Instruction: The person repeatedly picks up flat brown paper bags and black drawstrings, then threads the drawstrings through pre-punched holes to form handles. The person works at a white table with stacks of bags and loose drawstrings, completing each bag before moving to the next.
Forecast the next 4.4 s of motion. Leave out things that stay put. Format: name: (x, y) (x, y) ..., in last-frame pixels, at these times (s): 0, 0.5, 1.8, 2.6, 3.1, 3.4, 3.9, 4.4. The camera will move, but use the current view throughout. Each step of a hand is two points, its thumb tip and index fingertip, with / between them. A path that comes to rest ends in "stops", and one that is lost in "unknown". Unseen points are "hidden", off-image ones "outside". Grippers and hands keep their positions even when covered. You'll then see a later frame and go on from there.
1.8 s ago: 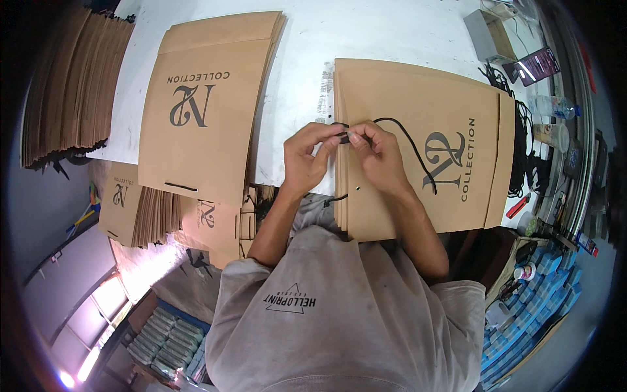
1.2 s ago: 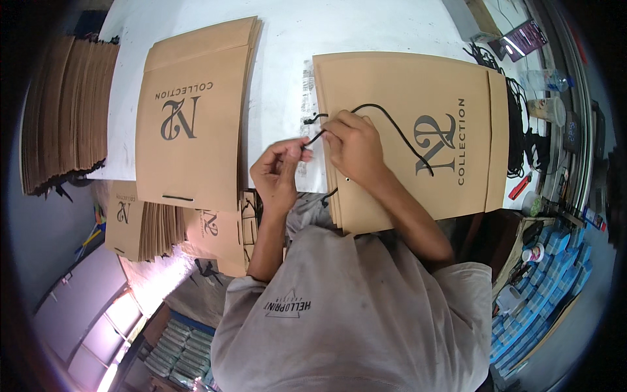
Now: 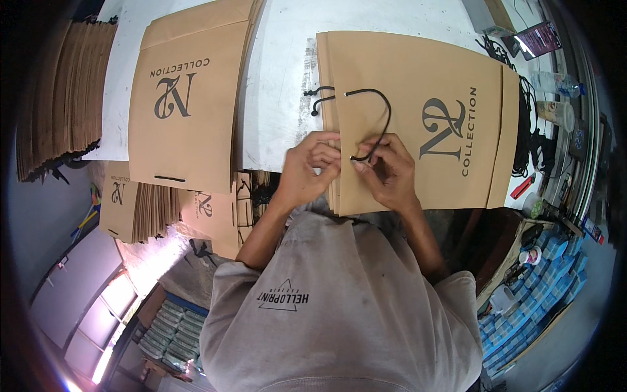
brown paper bag: (423, 122) (429, 116) (431, 119) (428, 117) (430, 115) (399, 121) (167, 118) (185, 97)
black drawstring: (387, 103) (390, 104) (358, 118) (354, 116) (354, 114) (315, 129) (149, 203) (166, 182)
left hand: (332, 160)/(332, 137) (335, 155)/(335, 147) (334, 154)/(335, 152) (343, 149)/(345, 146) (299, 162)/(295, 156) (306, 135)/(303, 133) (149, 204)/(156, 203) (156, 188)/(159, 193)
right hand: (359, 162)/(365, 151) (366, 150)/(373, 140) (347, 161)/(344, 152) (361, 146)/(359, 139) (357, 157)/(363, 132) (415, 139)/(440, 107) (521, 145)/(528, 149) (517, 136)/(517, 130)

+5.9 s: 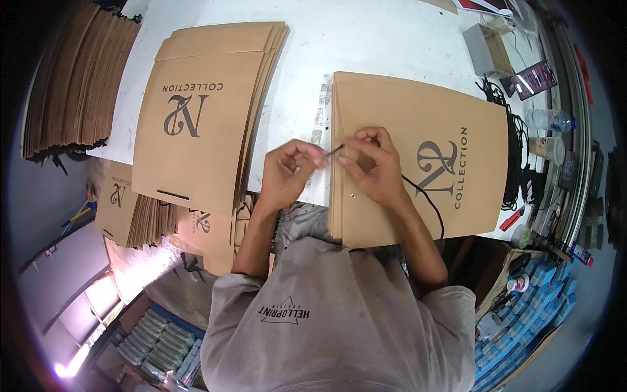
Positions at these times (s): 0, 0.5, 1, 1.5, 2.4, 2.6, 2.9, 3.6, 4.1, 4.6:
brown paper bag: (424, 159) (427, 157) (426, 162) (420, 161) (421, 156) (422, 155) (424, 155) (433, 149) (442, 145) (428, 149)
black drawstring: (409, 182) (402, 183) (404, 177) (387, 141) (382, 133) (383, 134) (387, 138) (368, 155) (367, 149) (361, 148)
left hand: (322, 158)/(323, 152) (339, 158)/(341, 139) (337, 150)/(339, 139) (317, 161)/(314, 151) (339, 190)/(343, 168) (341, 198)/(344, 168) (343, 198)/(345, 170) (356, 199)/(355, 190) (363, 194)/(362, 181) (338, 220)/(343, 213)
right hand: (351, 154)/(350, 144) (350, 150)/(349, 143) (350, 147)/(347, 147) (337, 150)/(337, 139) (363, 195)/(364, 189) (361, 196)/(362, 192) (359, 196)/(362, 190) (368, 199)/(368, 188) (385, 176)/(379, 171) (349, 187)/(348, 178)

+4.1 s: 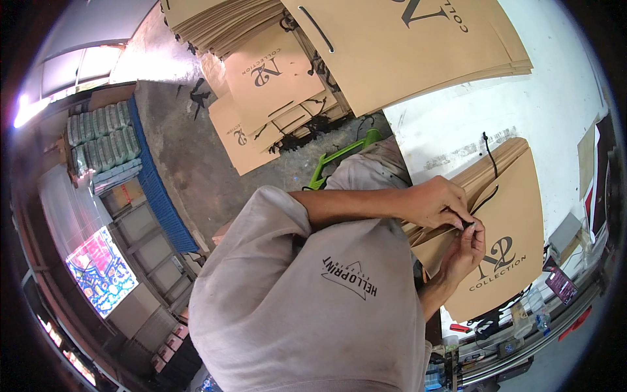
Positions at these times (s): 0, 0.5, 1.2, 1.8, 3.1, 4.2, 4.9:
brown paper bag: (490, 240) (498, 239) (552, 257) (473, 228) (483, 235) (491, 242) (487, 237)
black drawstring: (485, 201) (486, 196) (556, 194) (514, 158) stops
black drawstring: hidden hidden hidden hidden (508, 201) (489, 235) (488, 212)
left hand: (459, 226)/(469, 218) (441, 228)/(450, 228) (453, 142)/(457, 127) (453, 157)/(457, 140) (465, 175)/(470, 154) (479, 168)/(481, 167) (466, 155)/(472, 154)
right hand: (470, 226)/(468, 218) (447, 204)/(456, 200) (561, 328)/(563, 346) (484, 309)/(482, 311) (507, 189)/(509, 184) (470, 181)/(480, 170) (470, 172)/(470, 165)

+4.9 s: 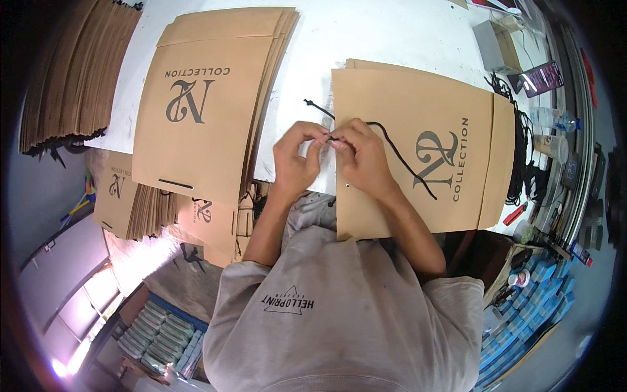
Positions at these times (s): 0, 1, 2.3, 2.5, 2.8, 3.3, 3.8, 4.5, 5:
brown paper bag: (421, 152) (423, 149) (426, 144) (427, 145) (426, 143) (424, 144) (425, 142) (303, 107) (193, 98)
black drawstring: (390, 142) (395, 138) (361, 139) (361, 145) (361, 139) (359, 137) (359, 133) (177, 180) (167, 191)
left hand: (323, 136)/(322, 131) (332, 169)/(323, 155) (312, 175)/(309, 165) (336, 176)/(338, 163) (332, 177)/(327, 166) (337, 177)/(340, 167) (311, 209)/(314, 205) (182, 190)/(189, 186) (160, 195)/(166, 194)
right hand: (339, 141)/(334, 137) (428, 191)/(434, 178) (353, 182)/(360, 168) (345, 194)/(341, 187) (343, 169)/(347, 162) (350, 173)/(346, 170) (335, 175)/(334, 164) (507, 176)/(514, 173) (519, 165)/(525, 163)

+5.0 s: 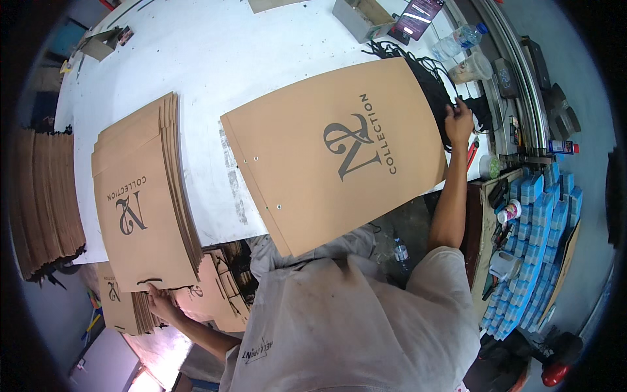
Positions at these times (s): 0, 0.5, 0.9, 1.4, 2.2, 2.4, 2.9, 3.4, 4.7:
brown paper bag: (338, 150) (338, 150) (317, 155) (315, 156) (315, 153) (313, 154) (307, 155) (310, 155) (324, 155)
black drawstring: hidden (400, 131) (352, 169) (345, 176) (335, 168) (337, 168) (309, 156) (298, 139) (301, 132)
left hand: (146, 285)/(151, 283) (216, 210)/(209, 205) (257, 178)/(251, 172) (264, 179)/(256, 163) (262, 177)/(261, 164) (259, 181)/(255, 170) (248, 176)/(265, 165) (246, 183)/(244, 181) (259, 206)/(245, 197)
right hand: (449, 109)/(454, 104) (363, 150)/(358, 135) (336, 211)/(320, 200) (277, 168)/(273, 163) (275, 168)/(270, 162) (276, 168)/(272, 164) (268, 196)/(258, 193) (260, 180)/(256, 177) (297, 195)/(303, 187)

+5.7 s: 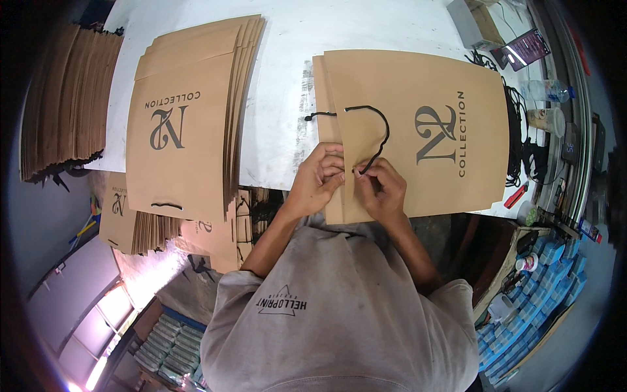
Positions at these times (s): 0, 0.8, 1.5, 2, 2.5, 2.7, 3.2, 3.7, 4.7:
brown paper bag: (423, 132) (425, 132) (421, 133) (418, 135) (403, 142) (405, 141) (408, 126) (405, 148) (404, 147)
black drawstring: (385, 122) (356, 136) (352, 129) (346, 125) (334, 156) stops
pair of black drawstrings: hidden hidden hidden hidden hidden hidden (531, 177) (427, 140) (413, 139)
left hand: (345, 176)/(344, 150) (317, 168)/(322, 158) (340, 167)/(345, 156) (326, 207)/(317, 178) (330, 233)/(357, 217) (339, 234)/(359, 215) (212, 68)/(229, 64) (277, 107)/(262, 94) (317, 137)/(319, 125)
right hand: (361, 173)/(362, 173) (332, 191)/(332, 182) (351, 162)/(345, 162) (342, 173)/(343, 154) (522, 188)/(522, 187) (504, 179)/(506, 174) (541, 177)/(538, 176) (455, 166)/(457, 159) (335, 133)/(336, 130)

